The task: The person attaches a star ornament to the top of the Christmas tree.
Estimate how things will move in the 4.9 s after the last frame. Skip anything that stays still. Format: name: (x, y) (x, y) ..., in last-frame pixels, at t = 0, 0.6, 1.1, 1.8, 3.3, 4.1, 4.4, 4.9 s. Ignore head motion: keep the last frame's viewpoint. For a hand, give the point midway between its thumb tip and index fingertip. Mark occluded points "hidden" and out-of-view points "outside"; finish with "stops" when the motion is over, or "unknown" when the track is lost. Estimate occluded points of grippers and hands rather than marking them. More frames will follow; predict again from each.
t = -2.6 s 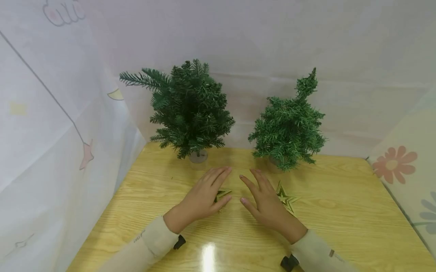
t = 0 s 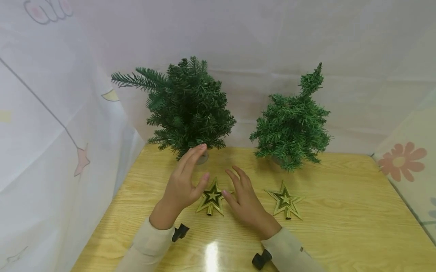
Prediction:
left hand: (201, 160) (193, 156) (181, 154) (173, 142) (175, 143) stops

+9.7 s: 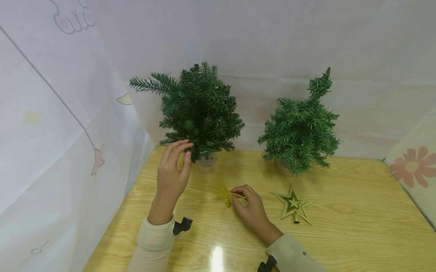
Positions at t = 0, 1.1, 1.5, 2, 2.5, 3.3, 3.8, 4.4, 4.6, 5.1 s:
gold star tree topper: (223, 194) (223, 197) (223, 195) (226, 193) (227, 189) (228, 186) (229, 185) stops
right hand: (225, 195) (224, 197) (224, 197) (225, 195) (228, 192) (229, 190) (230, 189) (231, 188) stops

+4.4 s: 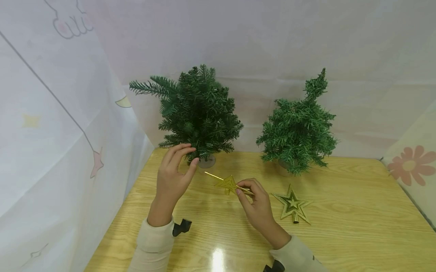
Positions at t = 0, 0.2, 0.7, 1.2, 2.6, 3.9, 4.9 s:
gold star tree topper: (230, 184) (230, 184) (232, 183) (234, 182) (238, 180) (241, 180) (248, 179)
right hand: (231, 188) (232, 188) (233, 187) (236, 186) (241, 186) (245, 186) (255, 185)

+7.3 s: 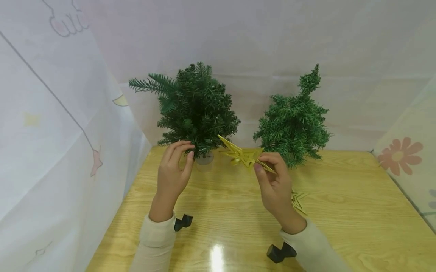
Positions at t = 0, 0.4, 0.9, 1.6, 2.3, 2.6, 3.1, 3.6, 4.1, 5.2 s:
gold star tree topper: (244, 156) (243, 151) (243, 147) (243, 136) (241, 127) (241, 124) (239, 120) (237, 116) (234, 111) (229, 105)
right hand: (252, 162) (251, 157) (250, 153) (252, 142) (250, 133) (249, 129) (248, 125) (246, 122) (242, 117) (237, 110)

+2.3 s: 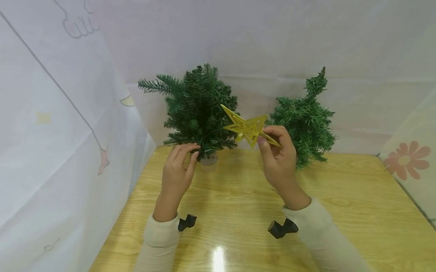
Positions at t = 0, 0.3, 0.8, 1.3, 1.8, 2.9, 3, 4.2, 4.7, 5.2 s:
gold star tree topper: (247, 128) (248, 125) (245, 121) (244, 117) (241, 113) (236, 106) (235, 105) (229, 99) (227, 95) (226, 92)
right hand: (256, 134) (255, 131) (254, 127) (252, 123) (249, 118) (244, 111) (243, 111) (237, 104) (236, 99) (234, 96)

